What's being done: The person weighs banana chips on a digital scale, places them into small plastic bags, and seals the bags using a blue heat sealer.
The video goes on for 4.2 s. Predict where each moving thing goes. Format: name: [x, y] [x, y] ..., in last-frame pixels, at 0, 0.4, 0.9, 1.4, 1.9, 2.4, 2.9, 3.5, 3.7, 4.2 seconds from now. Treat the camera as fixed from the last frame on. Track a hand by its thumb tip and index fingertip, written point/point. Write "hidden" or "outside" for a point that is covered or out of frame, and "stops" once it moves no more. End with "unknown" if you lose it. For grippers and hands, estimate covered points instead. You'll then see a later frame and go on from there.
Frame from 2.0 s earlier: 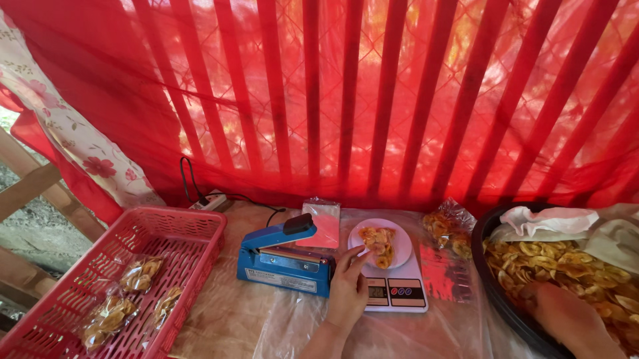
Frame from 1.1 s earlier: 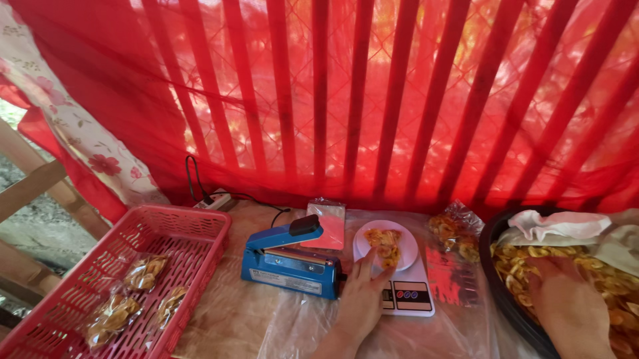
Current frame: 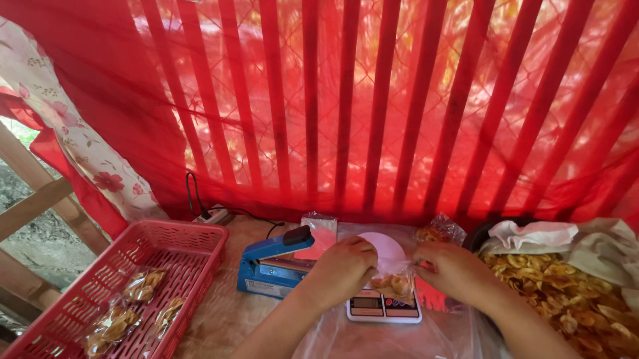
small clear bag of banana chips: [390, 282] [383, 280] [394, 266] [388, 267] [381, 249] [382, 250] [381, 250] [383, 251] [383, 264] [385, 280]
left hand: [373, 274]/[371, 270] [378, 266]/[369, 258] [389, 267]/[393, 263] [371, 252]/[377, 256] [373, 238]/[376, 238] [361, 265]/[367, 258] [357, 267]/[362, 258] [365, 266]/[369, 256] [367, 251]/[366, 249] [358, 260]/[363, 255]
right hand: [415, 271]/[414, 259] [410, 270]/[413, 263] [414, 247]/[413, 225] [407, 253]/[399, 252] [401, 236]/[397, 232] [404, 268]/[401, 256] [428, 281]/[422, 270] [401, 271]/[399, 253] [404, 260]/[401, 253] [404, 262]/[400, 259]

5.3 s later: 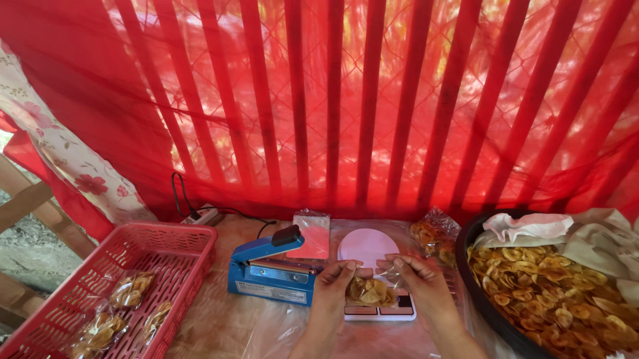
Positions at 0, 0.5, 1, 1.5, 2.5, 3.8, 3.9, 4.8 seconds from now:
small clear bag of banana chips: [371, 288] [369, 273] [283, 259] [286, 264] [279, 265] [289, 260] [289, 261] [286, 272]
left hand: [351, 264]/[360, 266] [312, 277]/[323, 273] [254, 294]/[270, 289] [268, 271]/[282, 277] [274, 276]/[267, 271] [275, 272]/[269, 269] [275, 271]/[269, 267] [275, 272]/[263, 268]
right hand: [398, 262]/[386, 259] [376, 250]/[367, 249] [292, 257]/[285, 252] [300, 281]/[287, 275] [302, 281]/[288, 274] [305, 244]/[303, 217] [298, 248]/[293, 224] [306, 261]/[300, 249]

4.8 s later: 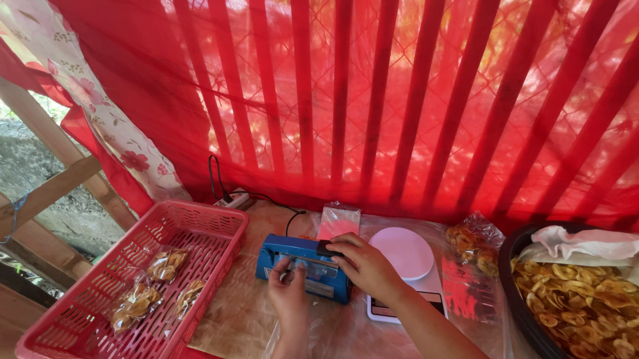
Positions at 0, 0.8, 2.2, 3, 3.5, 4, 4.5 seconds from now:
left hand: [300, 265]/[288, 260] [310, 270]/[289, 259] [299, 262]/[304, 268] [299, 253]/[303, 259] [308, 267]/[313, 277] [306, 275]/[312, 286] [312, 267]/[319, 274]
right hand: [334, 260]/[328, 246] [333, 262]/[327, 247] [338, 258]/[329, 247] [327, 238]/[317, 228] [326, 248]/[319, 235] [324, 247]/[317, 231] [329, 251]/[321, 236]

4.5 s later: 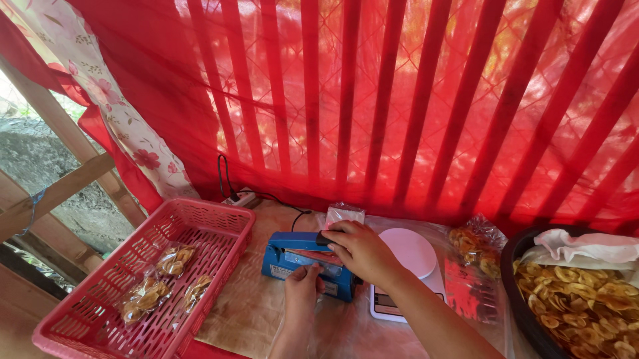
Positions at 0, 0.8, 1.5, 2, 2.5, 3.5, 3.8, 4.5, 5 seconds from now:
small clear bag of banana chips: [318, 261] [315, 262] [313, 263] [313, 264] [315, 263] [312, 264] [311, 260] [376, 283] [389, 297]
left hand: [315, 264]/[322, 271] [305, 261]/[310, 268] [306, 261]/[311, 268] [304, 262]/[311, 269] [302, 259]/[310, 269] [302, 262]/[305, 269] [303, 262]/[304, 269] [376, 248]/[379, 253] [387, 299]/[387, 283]
right hand: [332, 247]/[325, 233] [333, 249]/[325, 235] [335, 258]/[329, 242] [337, 261]/[330, 246] [339, 259]/[330, 246] [339, 260]/[330, 248] [333, 249]/[327, 237] [381, 281]/[375, 272] [402, 300]/[394, 285]

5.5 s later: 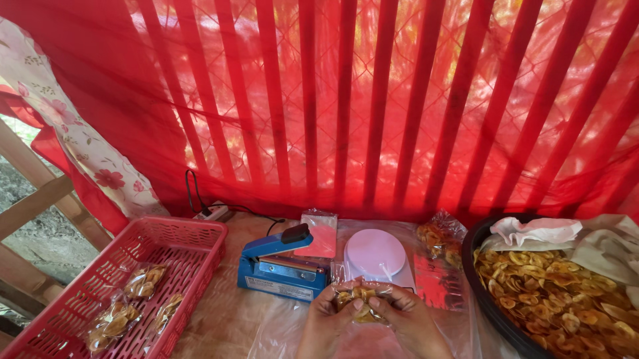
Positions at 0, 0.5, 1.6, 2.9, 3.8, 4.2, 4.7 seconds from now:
left hand: [359, 301]/[356, 284] [357, 301]/[355, 285] [357, 306]/[354, 290] [348, 301]/[348, 294] [345, 296]/[350, 292] stops
right hand: [376, 301]/[366, 287] [370, 309]/[363, 284] [382, 297]/[372, 285] [385, 294]/[374, 289] [400, 284]/[385, 286] [393, 286]/[383, 286] [412, 278]/[404, 279]

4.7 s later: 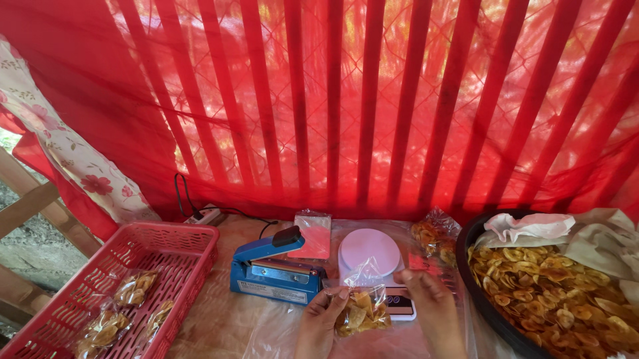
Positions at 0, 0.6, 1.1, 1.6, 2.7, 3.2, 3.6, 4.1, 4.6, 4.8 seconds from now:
small clear bag of banana chips: [363, 307] [365, 304] [365, 299] [311, 295] [146, 289] stops
empty clear plastic bag: hidden hidden hidden hidden [439, 288] [426, 312] [416, 315] [407, 319] [416, 308] [425, 288]
left hand: [342, 294]/[347, 292] [345, 293]/[353, 288] [355, 297]/[357, 289] [288, 292]/[292, 286] [422, 325]/[424, 309] [372, 281]/[396, 282] [385, 309]/[382, 299] [403, 322]/[395, 303] [397, 310]/[408, 302] [401, 295]/[410, 280]
right hand: [407, 276]/[399, 277] [385, 292]/[387, 276] [373, 303]/[367, 290] [364, 308]/[357, 295] [440, 314]/[438, 306] [447, 314]/[436, 304] [450, 305]/[439, 298] [412, 311]/[418, 302] [434, 317]/[420, 293] [466, 302]/[458, 283]

